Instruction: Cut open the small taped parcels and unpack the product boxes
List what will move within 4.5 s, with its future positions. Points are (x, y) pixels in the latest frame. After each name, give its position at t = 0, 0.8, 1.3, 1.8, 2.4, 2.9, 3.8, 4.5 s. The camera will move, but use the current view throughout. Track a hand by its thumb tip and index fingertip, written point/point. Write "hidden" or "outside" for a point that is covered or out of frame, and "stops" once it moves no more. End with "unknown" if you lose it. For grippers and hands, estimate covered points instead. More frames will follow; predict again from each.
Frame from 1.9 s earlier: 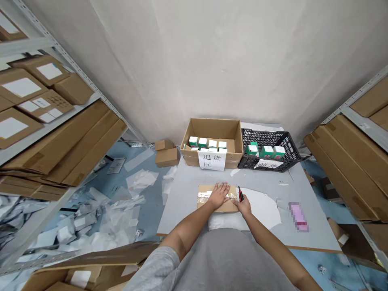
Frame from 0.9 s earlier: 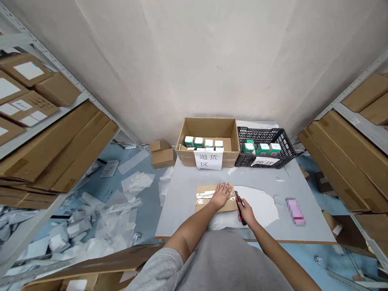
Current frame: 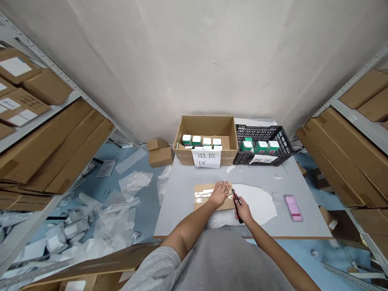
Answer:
red and black utility knife: (237, 205) (238, 207) (238, 205) (238, 205) (238, 207) (246, 203) (241, 193) (241, 208)
left hand: (229, 194)/(231, 185) (229, 194)/(231, 185) (229, 194)/(230, 185) (228, 194)/(231, 185) (229, 192)/(230, 185) (231, 203)/(230, 185) (234, 207)/(229, 196) (233, 202)/(228, 196)
right hand: (234, 198)/(233, 200) (236, 199)/(235, 202) (235, 199)/(235, 200) (235, 199)/(234, 200) (234, 201)/(233, 203) (240, 200)/(242, 202) (237, 189)/(238, 191) (239, 206)/(236, 205)

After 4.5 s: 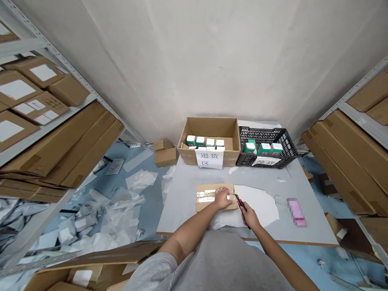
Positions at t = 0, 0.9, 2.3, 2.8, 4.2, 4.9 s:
red and black utility knife: (242, 209) (247, 213) (225, 180) (242, 191) (240, 190) (239, 200)
right hand: (240, 206)/(238, 206) (244, 209)/(242, 208) (224, 188)/(222, 181) (234, 193)/(238, 192) (235, 192)/(236, 191) (236, 196)/(235, 196)

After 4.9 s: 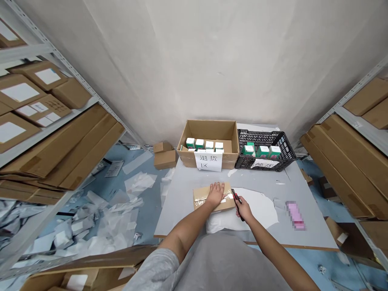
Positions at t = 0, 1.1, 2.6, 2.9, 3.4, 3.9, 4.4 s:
red and black utility knife: (238, 203) (237, 201) (234, 187) (234, 187) (242, 196) (241, 203) (241, 205)
left hand: (227, 194)/(224, 184) (227, 193)/(224, 183) (230, 201)/(227, 188) (232, 208)/(227, 193) (233, 209)/(227, 195) (232, 208)/(227, 196) (231, 204)/(226, 196)
right hand: (235, 199)/(234, 199) (234, 199)/(233, 198) (229, 191)/(233, 190) (227, 191)/(232, 189) (238, 191)/(238, 194) (238, 200)/(238, 202) (236, 202)/(237, 204)

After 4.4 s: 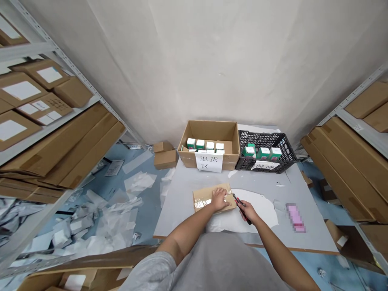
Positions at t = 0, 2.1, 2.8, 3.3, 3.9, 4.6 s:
red and black utility knife: (242, 207) (237, 189) (239, 191) (241, 188) (239, 195) (241, 189)
left hand: (232, 205)/(227, 197) (203, 194)/(201, 192) unknown
right hand: (237, 203)/(237, 206) (231, 193)/(235, 193) (233, 194)/(236, 194) (234, 192)/(238, 189) (233, 201)/(237, 199) (234, 192)/(237, 188)

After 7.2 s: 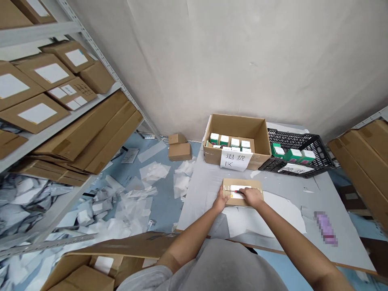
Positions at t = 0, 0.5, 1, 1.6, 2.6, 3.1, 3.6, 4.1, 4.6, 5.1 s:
red and black utility knife: (241, 192) (249, 193) (268, 195) (263, 190) (261, 190) (261, 192) (265, 201) (264, 202) stops
left hand: (230, 196)/(222, 184) (230, 195)/(222, 183) (230, 193)/(221, 182) (257, 192)/(253, 179) (250, 191)/(249, 180) (247, 190)/(247, 180) (254, 191)/(255, 180) stops
right hand: (241, 193)/(239, 193) (253, 194)/(250, 195) (271, 195)/(268, 197) (256, 192)/(260, 190) (251, 194)/(258, 191) (252, 194)/(257, 192) (263, 193)/(261, 195) (263, 195)/(261, 198) stops

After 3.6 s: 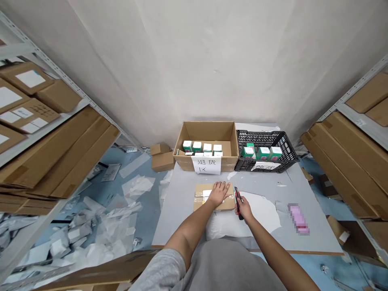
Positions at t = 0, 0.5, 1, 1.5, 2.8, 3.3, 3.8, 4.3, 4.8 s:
red and black utility knife: (238, 203) (237, 204) (237, 206) (236, 207) (237, 189) (242, 209) (240, 208) (239, 207) (240, 210)
left hand: (229, 195)/(230, 183) (229, 195)/(229, 184) (229, 195)/(230, 184) (229, 194)/(230, 184) (236, 208)/(229, 195) (233, 198)/(230, 195) stops
right hand: (236, 195)/(236, 198) (234, 197)/(235, 200) (233, 197)/(234, 202) (233, 198)/(234, 203) (229, 190)/(234, 190) (239, 202)/(239, 205) (236, 202)/(236, 205) (236, 201)/(235, 203) (237, 204)/(236, 206)

